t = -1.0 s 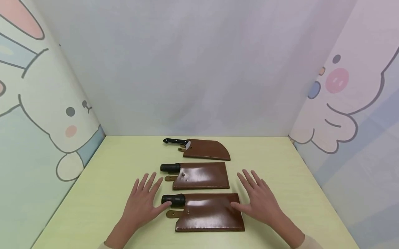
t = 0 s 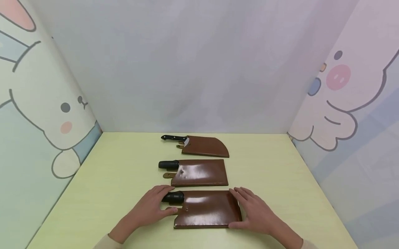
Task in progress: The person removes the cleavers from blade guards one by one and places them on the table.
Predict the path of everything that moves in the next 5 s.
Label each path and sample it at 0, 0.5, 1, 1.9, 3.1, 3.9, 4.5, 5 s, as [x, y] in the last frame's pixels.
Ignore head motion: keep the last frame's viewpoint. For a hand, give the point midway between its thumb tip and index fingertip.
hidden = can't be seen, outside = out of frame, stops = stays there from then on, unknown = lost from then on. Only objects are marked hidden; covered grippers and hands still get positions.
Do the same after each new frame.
large black cleaver: [175, 198] [175, 198] [176, 198] [175, 196] [171, 190] [172, 192] [171, 192] [175, 192]
large brown leather blade guard: [208, 209] [208, 209] [208, 209] [208, 208] [205, 204] [206, 205] [209, 204] [212, 202]
left hand: [175, 201] [176, 202] [176, 202] [175, 201] [169, 195] [169, 196] [165, 196] [160, 193]

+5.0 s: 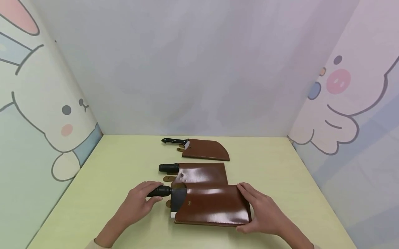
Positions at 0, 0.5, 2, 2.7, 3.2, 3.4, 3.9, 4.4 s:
large black cleaver: [175, 195] [173, 197] [165, 201] [163, 202] [158, 207] [155, 208] [153, 213] [153, 215]
large brown leather blade guard: [213, 205] [216, 204] [223, 207] [229, 209] [237, 210] [239, 211] [242, 215] [242, 219]
left hand: [160, 196] [156, 194] [142, 197] [135, 197] [129, 202] [125, 204] [124, 207] [124, 210]
right hand: [238, 209] [241, 209] [248, 210] [254, 213] [261, 214] [263, 215] [268, 219] [267, 222]

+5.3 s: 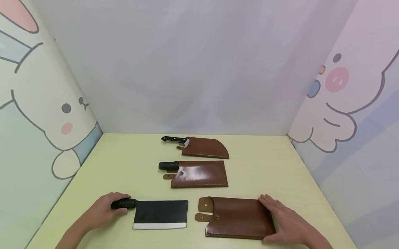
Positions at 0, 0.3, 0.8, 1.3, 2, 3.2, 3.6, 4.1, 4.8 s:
left hand: [127, 207] [133, 196] [148, 179] [164, 170] [172, 168] [173, 169] [173, 168] stops
right hand: [262, 219] [259, 206] [245, 187] [228, 178] [219, 174] [215, 176] [216, 177] [218, 175] [218, 173]

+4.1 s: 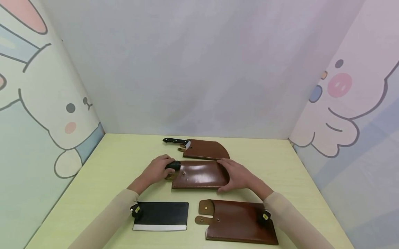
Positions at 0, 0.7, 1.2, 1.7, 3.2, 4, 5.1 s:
medium brown leather blade guard: [201, 174] [201, 174] [202, 172] [203, 172] [207, 173] [211, 172] [215, 173]
left hand: [174, 168] [173, 167] [172, 166] [170, 165] [163, 164] [160, 163] [151, 163]
right hand: [218, 177] [219, 176] [220, 175] [221, 174] [226, 175] [229, 175] [234, 176]

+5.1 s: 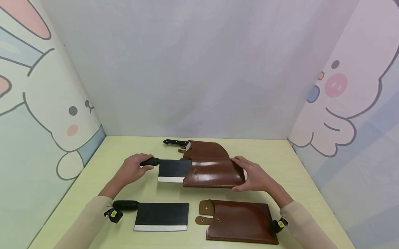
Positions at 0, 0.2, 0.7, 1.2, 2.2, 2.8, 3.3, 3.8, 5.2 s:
medium black cleaver: [171, 169] [170, 169] [168, 169] [167, 169] [162, 174] [161, 178] stops
medium brown leather blade guard: [214, 173] [215, 173] [218, 172] [221, 172] [229, 175] [231, 178] [231, 179] stops
left hand: [151, 164] [150, 164] [146, 164] [142, 165] [137, 169] [138, 173] [138, 174] [138, 175] [154, 154]
right hand: [233, 176] [234, 176] [236, 175] [240, 175] [248, 179] [252, 182] [251, 182] [250, 183] [238, 164]

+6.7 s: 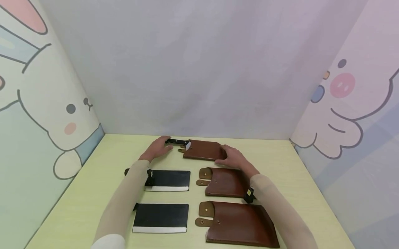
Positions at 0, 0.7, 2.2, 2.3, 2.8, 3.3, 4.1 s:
left hand: [170, 143] [169, 143] [169, 147] [169, 148] [167, 149] [165, 149] [161, 146]

